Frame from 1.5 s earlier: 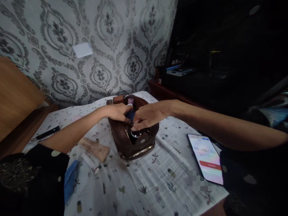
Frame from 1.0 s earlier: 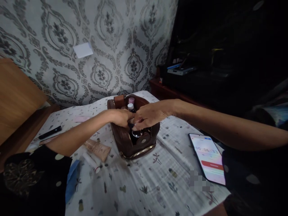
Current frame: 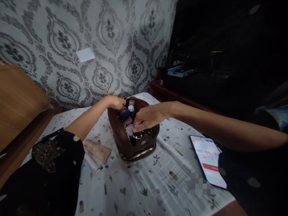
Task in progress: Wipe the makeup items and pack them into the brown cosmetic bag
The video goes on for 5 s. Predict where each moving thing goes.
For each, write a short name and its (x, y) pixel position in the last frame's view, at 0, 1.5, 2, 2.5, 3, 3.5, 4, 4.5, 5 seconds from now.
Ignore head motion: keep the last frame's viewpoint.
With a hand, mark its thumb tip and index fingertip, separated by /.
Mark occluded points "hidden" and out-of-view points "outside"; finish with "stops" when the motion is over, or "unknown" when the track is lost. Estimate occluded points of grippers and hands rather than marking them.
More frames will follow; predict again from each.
jar with dark blue lid: (124, 113) (123, 107) stops
blue wiping cloth: (73, 181) (73, 181) (73, 181) (73, 181) (73, 181) (73, 181) (52, 205) (86, 183) (82, 170)
left hand: (123, 112)/(124, 110) (131, 128)/(135, 127) (129, 129)/(134, 127) (128, 123)/(131, 122) (90, 153)/(95, 148) (80, 159)/(87, 154) (76, 169)/(79, 157) (87, 171)/(91, 165) (81, 164)/(84, 161)
right hand: (133, 132)/(145, 132) (134, 132)/(147, 132) (137, 121)/(142, 123) unknown

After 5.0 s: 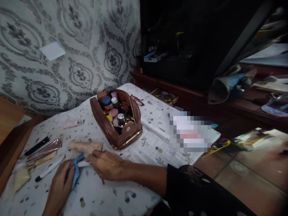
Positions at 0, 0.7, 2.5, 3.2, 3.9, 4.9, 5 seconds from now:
white cylindrical makeup stick: (84, 163) (87, 160) (91, 164) (90, 153) (108, 105) hidden hidden
blue wiping cloth: (75, 170) (80, 176) (83, 178) (82, 190) (85, 191) (89, 183) (90, 182)
left hand: (75, 166)/(77, 162) (81, 168)/(82, 168) (81, 160)/(86, 165) (86, 167)/(91, 172) (90, 168)/(97, 171) (92, 168)/(98, 170) (92, 167)/(98, 170)
right hand: (93, 167)/(88, 162) (86, 161)/(90, 156) (84, 171)/(82, 164) (82, 162)/(85, 159) (110, 107)/(109, 103) (110, 114)/(111, 112) (112, 113)/(110, 112)

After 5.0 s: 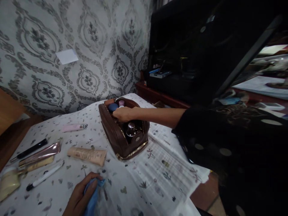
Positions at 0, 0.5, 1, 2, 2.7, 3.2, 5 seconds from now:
blue wiping cloth: (93, 195) (94, 194) (93, 194) (86, 205) (55, 177) (79, 173) (65, 172)
slim white tube with black cap: (45, 176) (45, 176) (45, 176) (45, 176) (72, 157) (87, 147) (82, 157)
left hand: (97, 178)/(101, 181) (94, 181)/(98, 180) (95, 180)/(98, 181) (91, 185)/(95, 186) (54, 168)/(57, 165) (75, 160)/(76, 153) (58, 162)/(62, 160)
right hand: (118, 121)/(116, 119) (120, 123)/(118, 123) (123, 126)/(120, 125) (96, 172)/(89, 170) (92, 170)/(87, 169) (82, 173)/(84, 167) (88, 165)/(93, 161)

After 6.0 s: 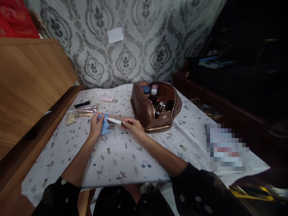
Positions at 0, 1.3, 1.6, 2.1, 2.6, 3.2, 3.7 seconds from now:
blue wiping cloth: (104, 125) (105, 127) (106, 127) (111, 129) (107, 129) (106, 130) (105, 131)
left hand: (104, 115)/(105, 116) (105, 117)/(106, 117) (105, 117)/(107, 117) (111, 120)/(113, 121) (110, 119)/(111, 118) (111, 119)/(108, 122) (110, 118)/(109, 121)

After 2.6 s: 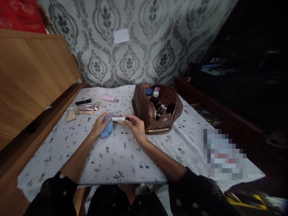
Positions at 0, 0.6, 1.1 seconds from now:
right hand: (124, 120)/(126, 117) (125, 119)/(126, 120) (123, 123)/(121, 121)

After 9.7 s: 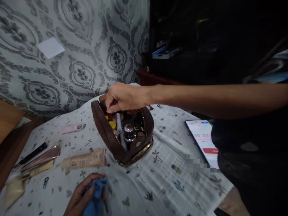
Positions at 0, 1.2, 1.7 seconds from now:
blue wiping cloth: (96, 196) (51, 189) (31, 192)
left hand: (95, 181)/(102, 178) (51, 184)/(54, 172) (34, 179)/(41, 170)
right hand: (109, 111)/(111, 113) (82, 194)/(82, 188) (88, 194)/(82, 197)

